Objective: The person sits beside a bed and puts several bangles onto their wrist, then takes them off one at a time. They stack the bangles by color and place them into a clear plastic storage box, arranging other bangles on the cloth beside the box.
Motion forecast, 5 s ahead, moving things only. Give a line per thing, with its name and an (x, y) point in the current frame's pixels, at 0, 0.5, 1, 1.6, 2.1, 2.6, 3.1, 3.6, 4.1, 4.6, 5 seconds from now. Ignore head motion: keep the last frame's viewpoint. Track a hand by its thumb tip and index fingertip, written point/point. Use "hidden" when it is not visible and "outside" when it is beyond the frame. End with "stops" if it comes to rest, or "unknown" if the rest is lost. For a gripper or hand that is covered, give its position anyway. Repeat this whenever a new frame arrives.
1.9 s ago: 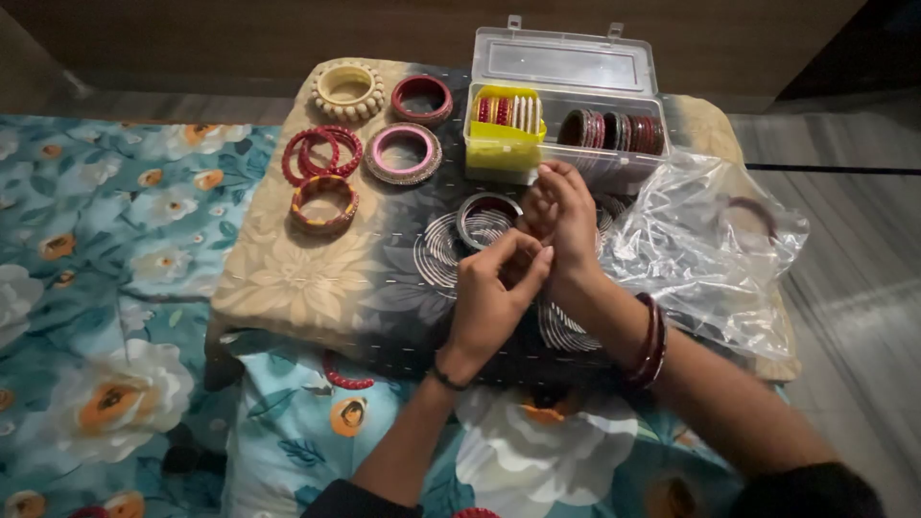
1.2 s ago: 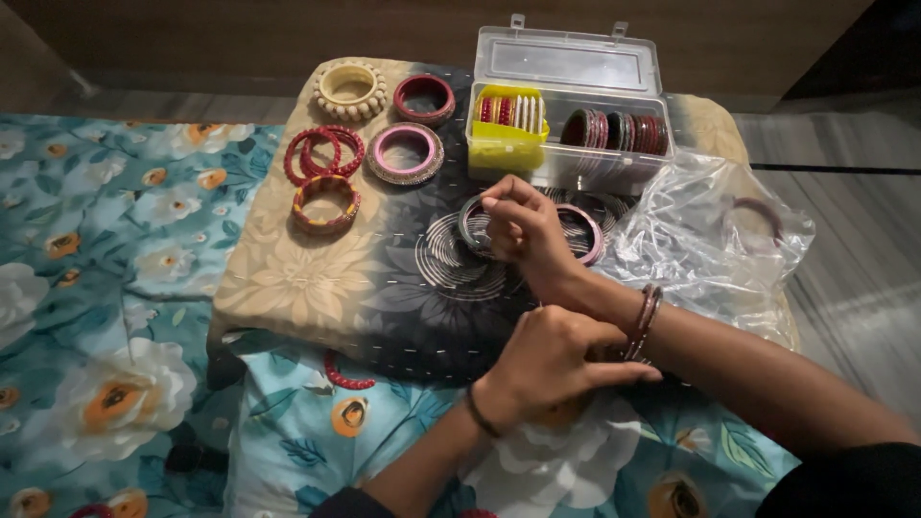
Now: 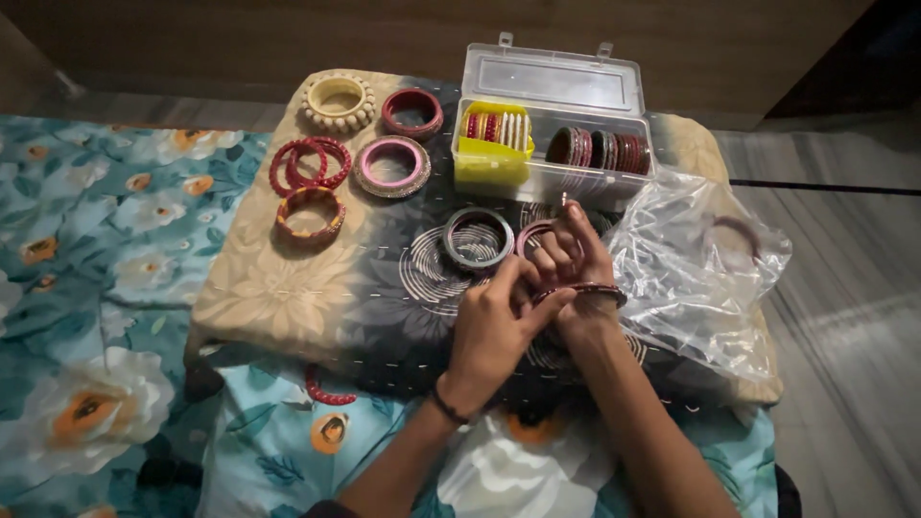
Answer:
maroon bangle: (584, 288) (587, 302) (591, 312) (598, 306) (598, 303) (592, 301) (589, 305) (587, 314) (559, 317) (550, 306) (554, 307)
dark gray-green bangle: (589, 294) (591, 306) (593, 317) (602, 312) (601, 311) (589, 320) (602, 372) (604, 377) (599, 381) (591, 393) (601, 392)
left hand: (568, 295)/(535, 282) (581, 307)/(536, 238) (575, 316)/(534, 241) (572, 324)/(527, 231) (572, 322)/(515, 221) (570, 317)/(516, 223) (579, 319)/(525, 230) (579, 334)/(517, 233) (569, 334)/(511, 237) (560, 325)/(485, 227) (561, 326)/(514, 234)
right hand: (575, 210)/(573, 217) (587, 217)/(573, 206) (580, 223)/(567, 216) (565, 225)/(554, 220) (555, 232)/(547, 232) (539, 246)/(536, 239) (564, 235)/(553, 231) (567, 240)/(551, 237) (540, 255)/(523, 259) (499, 279)/(491, 279) (536, 263)/(529, 265)

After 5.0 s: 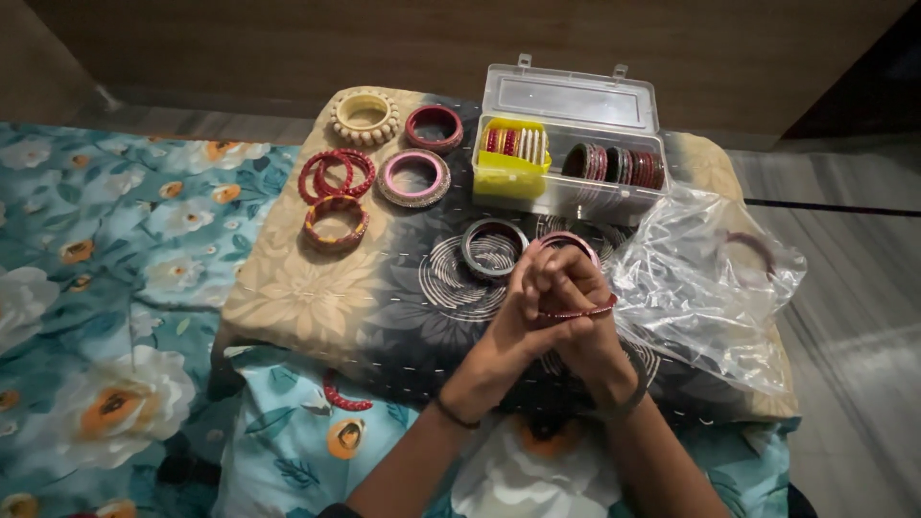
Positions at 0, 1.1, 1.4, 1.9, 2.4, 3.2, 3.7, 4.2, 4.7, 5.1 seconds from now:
maroon bangle: (574, 312) (532, 263) (545, 256) (540, 255) (564, 262) (561, 264) (561, 264) hidden hidden hidden
dark gray-green bangle: (619, 397) (609, 394) (605, 391) (601, 389) (601, 390) (599, 390) (603, 387) (629, 358) (612, 326) (576, 272)
left hand: (581, 330)/(536, 241) (557, 296)/(492, 222) (526, 266)/(527, 241) (518, 267)/(512, 235) (549, 281)/(549, 258) (565, 298)/(549, 293) (571, 309)/(553, 304) (594, 337)/(566, 329) (616, 350)/(588, 344) (561, 300)/(540, 303)
right hand: (558, 270)/(550, 270) (573, 241)/(562, 227) (586, 245)/(585, 231) (651, 254)/(646, 238) (662, 264)/(654, 243) (658, 262)/(645, 241) (651, 249)/(624, 237) (569, 210)/(554, 216) (546, 204)/(530, 213) (536, 222)/(522, 234)

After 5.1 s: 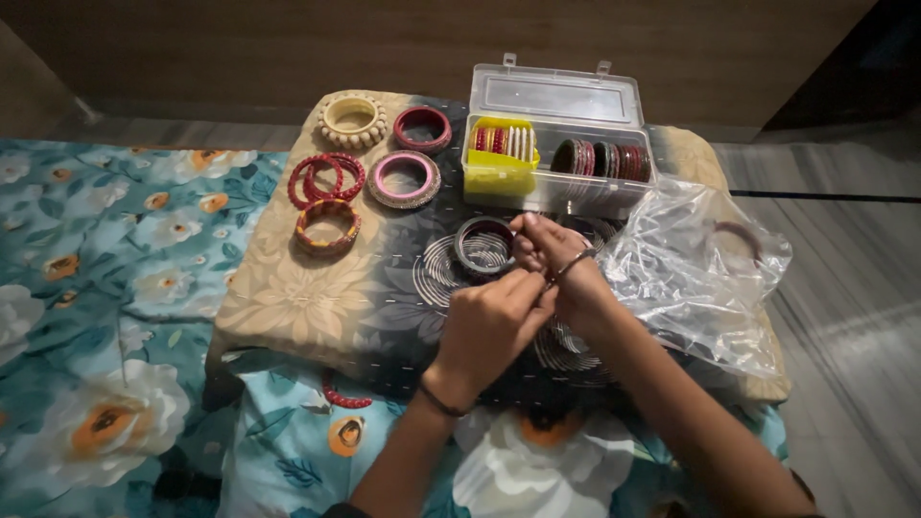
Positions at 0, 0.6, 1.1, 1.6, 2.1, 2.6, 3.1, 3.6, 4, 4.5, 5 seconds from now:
dark gray-green bangle: (571, 266) (589, 285) (598, 304) (603, 300) (598, 298) (603, 306) (590, 303) (580, 284) (579, 284) (545, 269) (559, 265)
left hand: (557, 294)/(536, 298) (586, 296)/(533, 256) (578, 318)/(556, 234) (583, 325)/(536, 231) (576, 320)/(531, 230) (583, 337)/(533, 232) (571, 311)/(519, 225) (574, 308)/(504, 223) (580, 320)/(511, 228) (563, 297)/(484, 212) (585, 309)/(510, 213)
right hand: (529, 219)/(515, 231) (591, 220)/(568, 214) (602, 227)/(573, 219) (572, 238)/(550, 240) (532, 261)/(521, 258) (563, 248)/(548, 244) (525, 275)/(511, 265) (524, 290)/(495, 252) (573, 306)/(513, 230) (570, 262)/(542, 265) (586, 252)/(583, 241)

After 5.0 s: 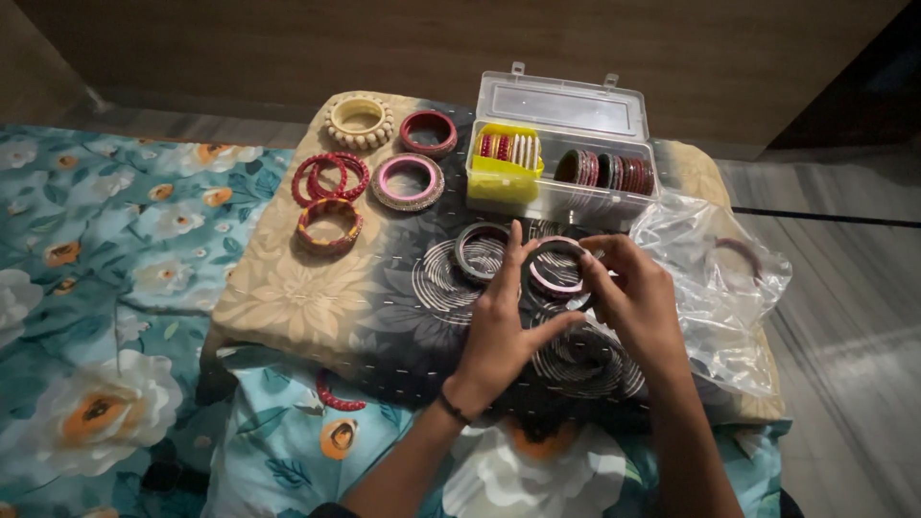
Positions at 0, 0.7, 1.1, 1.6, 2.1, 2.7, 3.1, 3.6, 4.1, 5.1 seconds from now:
dark gray-green bangle: (558, 273) (564, 260) (563, 256) (564, 262) hidden hidden hidden hidden hidden hidden
gray and maroon bangle stack: (485, 253) (485, 253) (490, 252) (491, 261) (532, 254) (528, 254) (528, 253) (521, 245) (523, 256) (522, 246)
pink and maroon bangle stack: (557, 268) (557, 268) (559, 263) (563, 268) (554, 250) (561, 251) (556, 260) (570, 243) stops
left hand: (582, 318)/(511, 219) (530, 281)/(536, 257) (522, 286)/(520, 249) (508, 294)/(526, 255) (539, 283)/(531, 245) (537, 283)/(514, 217) (527, 274)/(497, 204) (533, 284)/(505, 212) stops
right hand: (585, 261)/(583, 250) (588, 257)/(591, 240) (550, 291)/(565, 262) (552, 291)/(559, 283) (558, 283)/(556, 267) (556, 278)/(549, 263) (583, 251)/(553, 252) (560, 274)/(560, 264) (559, 280)/(558, 264) (564, 285)/(559, 267)

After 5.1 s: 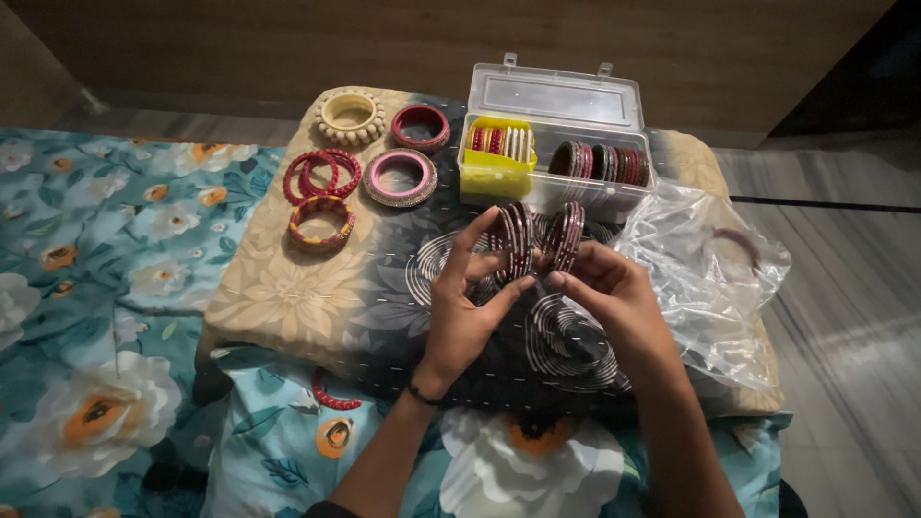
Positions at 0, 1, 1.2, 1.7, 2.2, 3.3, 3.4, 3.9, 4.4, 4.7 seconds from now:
gray and maroon bangle stack: (514, 242) (519, 262) (515, 259) (505, 251) (502, 252) (502, 253) stops
pink and maroon bangle stack: (563, 240) (560, 251) (554, 251) (547, 249) (547, 252) (556, 255) (560, 255) stops
right hand: (556, 281)/(551, 262) (551, 274)/(552, 246) (555, 271)/(556, 245) (544, 277)/(539, 259) (544, 273)/(533, 262) (561, 259)/(542, 249) stops

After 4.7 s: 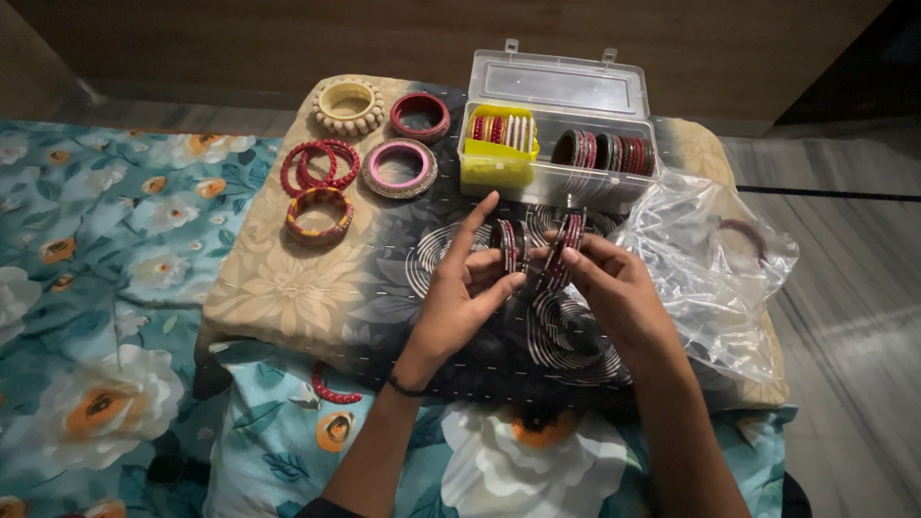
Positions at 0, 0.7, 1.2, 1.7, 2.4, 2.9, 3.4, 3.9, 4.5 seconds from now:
gray and maroon bangle stack: (508, 249) (525, 257) (514, 248) (522, 249) (519, 283) (516, 288) (514, 289) (538, 270) (523, 282)
pink and maroon bangle stack: (566, 249) (565, 247) (569, 238) (566, 240) (556, 264) (549, 271) (537, 287) (562, 272) (548, 282)
left hand: (521, 280)/(488, 195) (536, 294)/(506, 204) (525, 276)/(498, 203) (530, 280)/(498, 202) (517, 261)/(525, 217) (501, 254)/(517, 202) (515, 270)/(540, 212) (520, 257)/(500, 217) (548, 322)/(533, 225)
right hand: (569, 254)/(549, 240) (566, 255)/(546, 243) (564, 252)/(551, 232) (560, 260)/(547, 241) (550, 273)/(568, 258) (544, 311)/(557, 220) (503, 343)/(514, 248) (513, 316)/(551, 223) (516, 352)/(543, 225)

